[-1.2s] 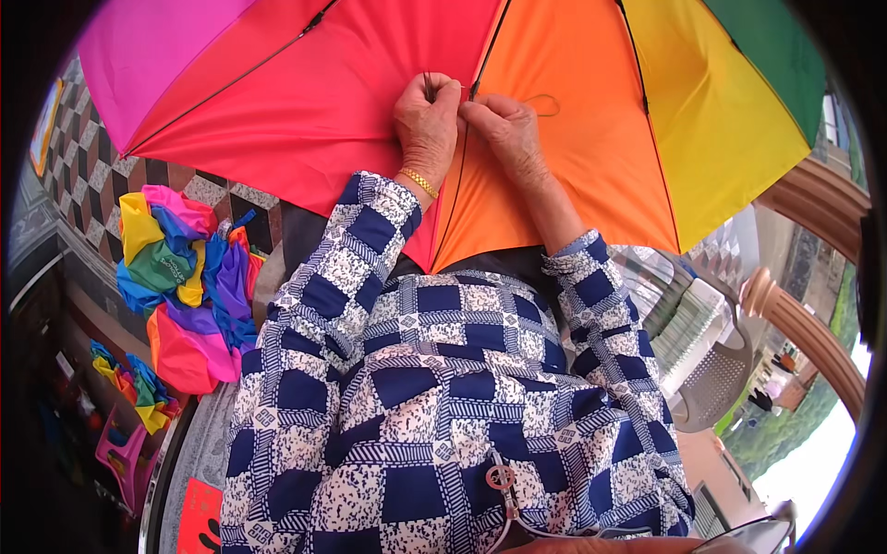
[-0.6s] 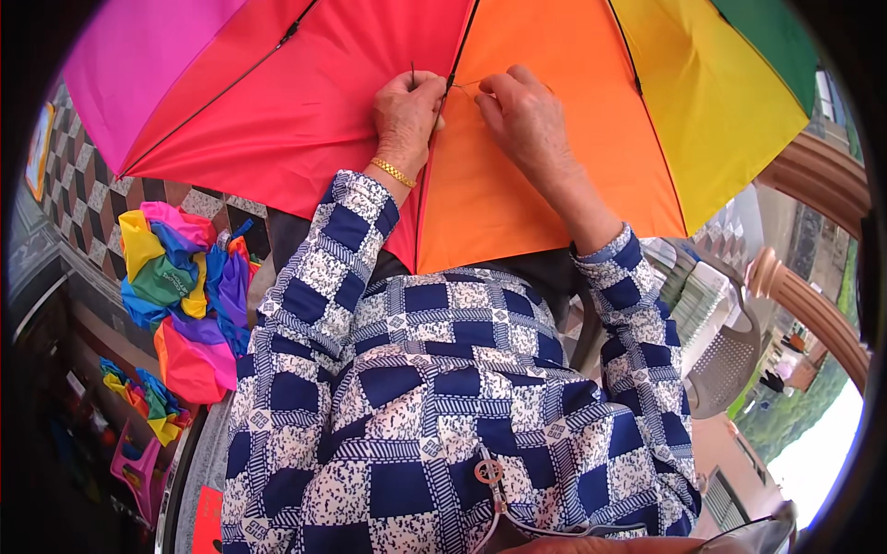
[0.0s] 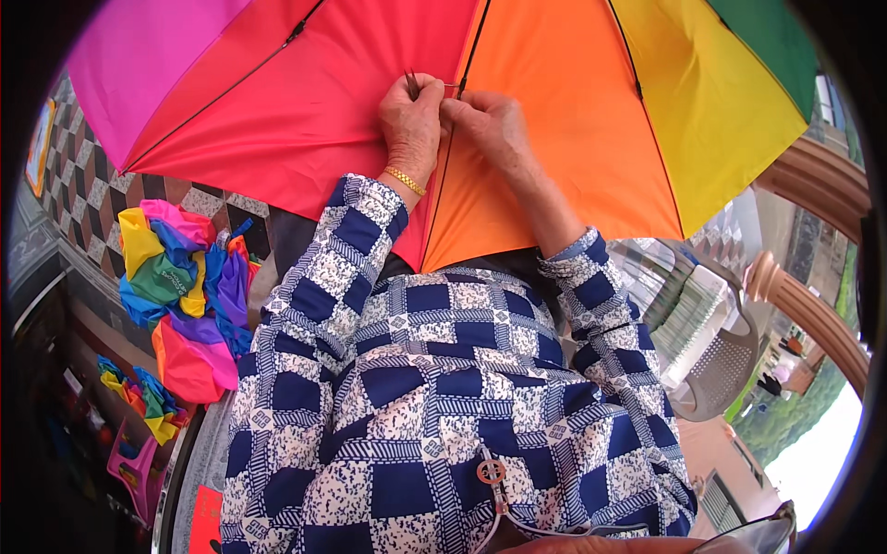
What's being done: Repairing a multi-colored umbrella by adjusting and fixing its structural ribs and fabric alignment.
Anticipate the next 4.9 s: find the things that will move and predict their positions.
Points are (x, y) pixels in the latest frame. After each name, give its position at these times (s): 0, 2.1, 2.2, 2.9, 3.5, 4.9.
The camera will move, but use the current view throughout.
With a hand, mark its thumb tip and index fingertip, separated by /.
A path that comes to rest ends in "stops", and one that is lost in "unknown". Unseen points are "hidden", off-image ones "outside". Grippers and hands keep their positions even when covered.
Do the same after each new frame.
sewing needle with thread: (452, 87) (465, 86) (466, 87) (476, 87) (476, 86) (528, 81)
right hand: (451, 103)/(457, 117) (475, 101)/(479, 101) (476, 103)/(480, 103) (484, 97)/(495, 95) (485, 107)/(488, 107) (532, 86)/(530, 78)

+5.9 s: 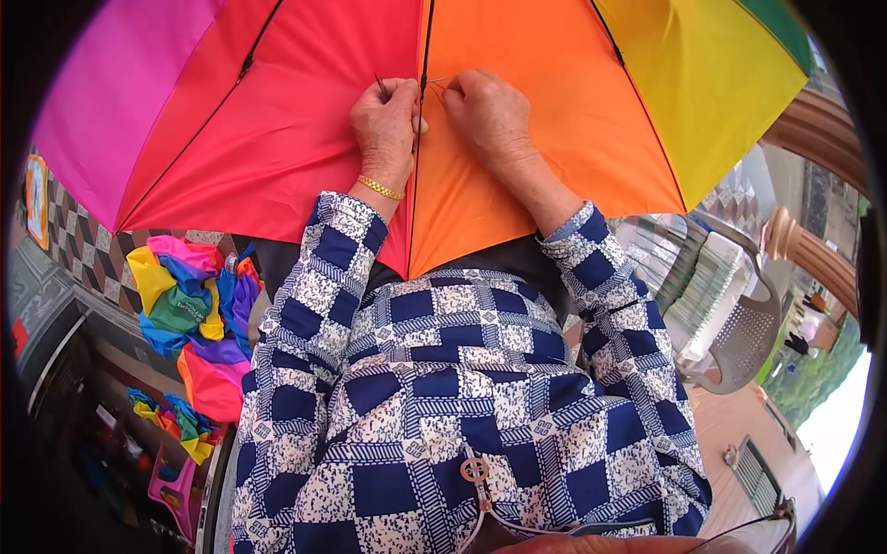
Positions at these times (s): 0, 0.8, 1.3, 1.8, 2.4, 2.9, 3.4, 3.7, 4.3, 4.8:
small black thread snips: (384, 91) (384, 92) (384, 93) (370, 95) (377, 86) (417, 87) (396, 80) (411, 74) (359, 83) (375, 93)
sewing needle with thread: (441, 86) (445, 80) (434, 82) (611, 49) (708, 67) (745, 81) (571, 87) (434, 89) (477, 97) (582, 103)
right hand: (453, 91)/(462, 88) (463, 73)/(457, 74) (451, 81)/(449, 78) (617, 48)/(612, 51) (707, 74)/(702, 75) (761, 94)/(756, 89) (598, 56)/(585, 55) (423, 121)/(417, 111) (503, 78)/(495, 75) (624, 69)/(625, 71)

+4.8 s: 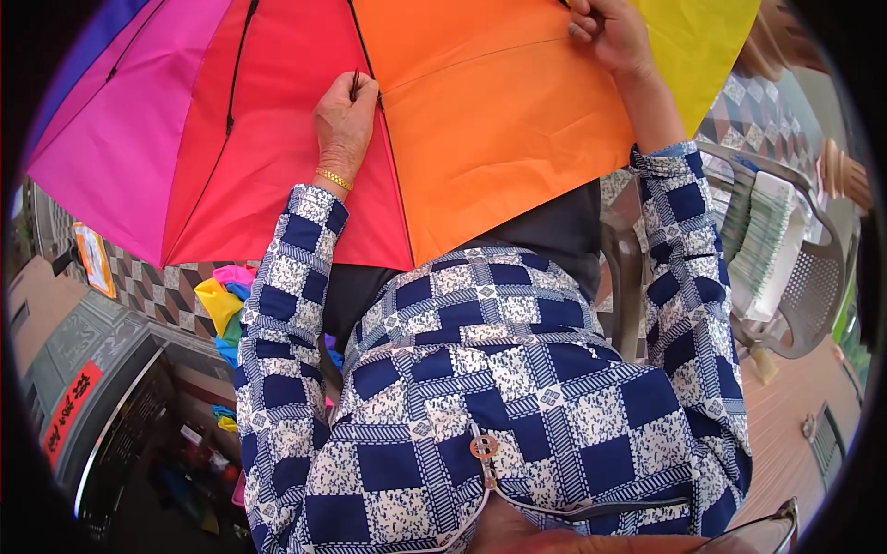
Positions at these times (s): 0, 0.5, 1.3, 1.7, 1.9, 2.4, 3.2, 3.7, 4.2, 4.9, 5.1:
rainbow umbrella: (385, 100) (385, 100) (385, 100) (385, 100) (385, 100) (385, 100) (385, 100) (385, 100) (407, 84) (385, 6) outside
small black thread snips: (355, 87) (367, 92) (353, 88) (343, 93) (328, 99) (375, 104) (379, 119) (373, 117) (366, 115) (280, 132) (277, 137)
sewing needle with thread: (565, 35) (590, 49) (427, 95) (381, 92) (391, 79) (565, 30) (712, 85) (721, 116) hidden hidden hidden
left hand: (370, 83)/(365, 95) (375, 95)/(355, 87) (377, 87)/(375, 89) (372, 87)/(374, 89) (354, 84)/(355, 86) (380, 98)/(375, 95) (379, 129)/(368, 119) (385, 123)/(374, 122) (371, 126)/(357, 115) (282, 132)/(263, 122) (285, 132)/(265, 123)
right hand: outside (617, 0)/(616, 2) (433, 100)/(422, 93) (386, 98)/(380, 94) (396, 82)/(390, 82) (589, 25)/(581, 24) (720, 97)/(707, 82) (734, 136)/(717, 119) (507, 218)/(495, 210) (412, 160)/(409, 157) (395, 162)/(392, 158)

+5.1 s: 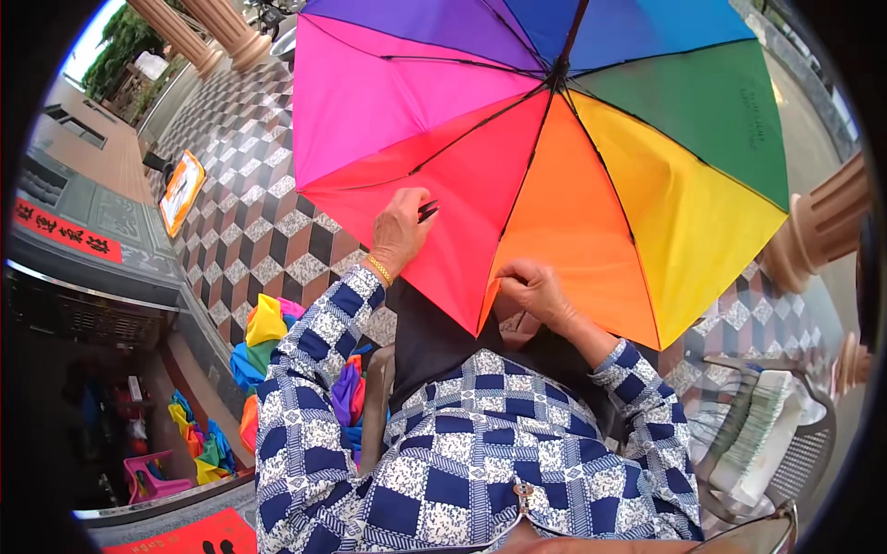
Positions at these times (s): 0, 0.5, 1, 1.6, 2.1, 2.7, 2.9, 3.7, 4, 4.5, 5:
rainbow umbrella: (547, 118) (526, 217) (522, 260) (507, 256) (558, 232) (549, 209) (544, 220) (524, 291) stops
small black thread snips: (425, 212) (418, 305) (386, 297) (461, 346) (366, 288) (338, 279) (333, 282) (346, 284) (359, 287) hidden hidden
sewing needle with thread: hidden hidden hidden hidden hidden hidden hidden (483, 226) (505, 248) (537, 258) hidden
left hand: (433, 212)/(423, 195) (441, 308)/(439, 302) (412, 297)/(416, 300) (488, 349)/(493, 346) (380, 277)/(384, 278) (350, 260)/(353, 266) (346, 267)/(349, 273) (313, 355)/(333, 355) (340, 314)/(345, 345) (253, 358)/(260, 393) (351, 308)/(352, 358)
right hand: (506, 280)/(504, 277) (534, 275)/(531, 269) (558, 299)/(555, 297) (510, 288)/(508, 287) (599, 373)/(601, 373) (419, 257)/(417, 249) (391, 262)/(397, 255) (484, 227)/(485, 221) (512, 243)/(511, 240) (534, 206)/(527, 197) (545, 89)/(529, 82)

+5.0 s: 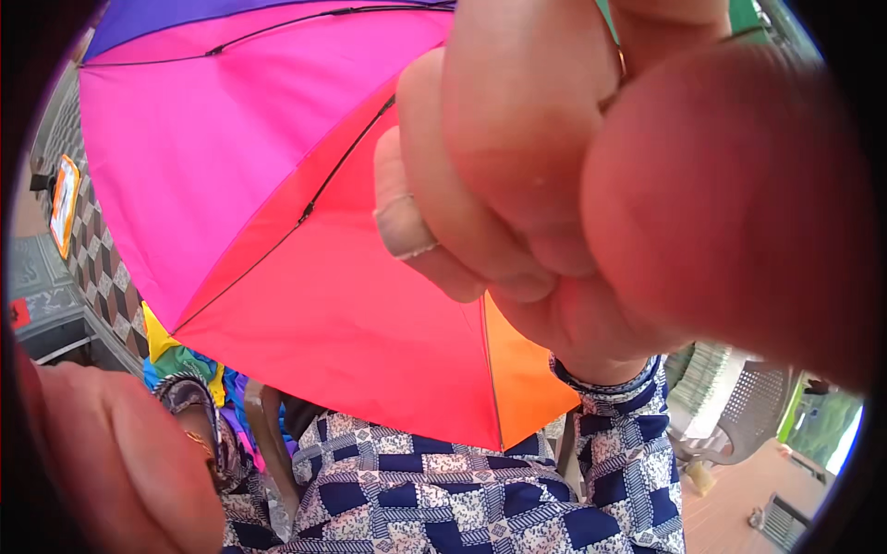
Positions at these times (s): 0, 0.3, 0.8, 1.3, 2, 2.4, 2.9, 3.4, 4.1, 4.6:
small black thread snips: hidden hidden hidden hidden (127, 419) (85, 328) (326, 120) (455, 120) (449, 121) (462, 101)
sewing needle with thread: hidden hidden hidden (446, 277) (474, 230) (500, 186) (624, 141) (534, 122) (504, 113) (502, 106)
right hand: outside outside outside (465, 86)/(416, 89) (498, 180)/(478, 175) (526, 175)/(513, 174) (626, 144)/(619, 135) (542, 124)/(540, 115) (515, 113)/(513, 110) (508, 109)/(506, 105)

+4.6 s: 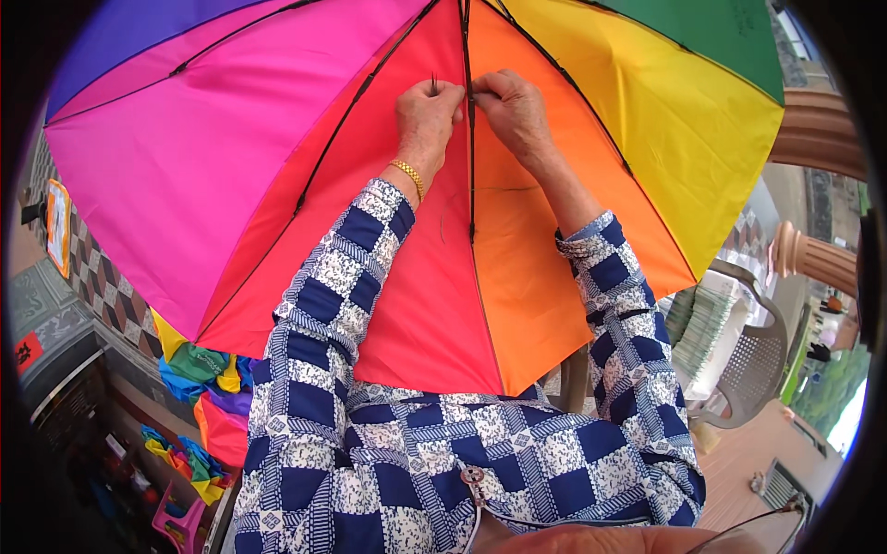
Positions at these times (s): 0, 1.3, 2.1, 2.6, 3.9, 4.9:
sewing needle with thread: (468, 91) (515, 92) (489, 96) (479, 102) (472, 95) (474, 93)
right hand: (473, 93)/(472, 90) (528, 87)/(528, 89) (502, 99)/(500, 93) (494, 101)/(493, 100) (499, 116)/(495, 112) (491, 94)/(488, 92)

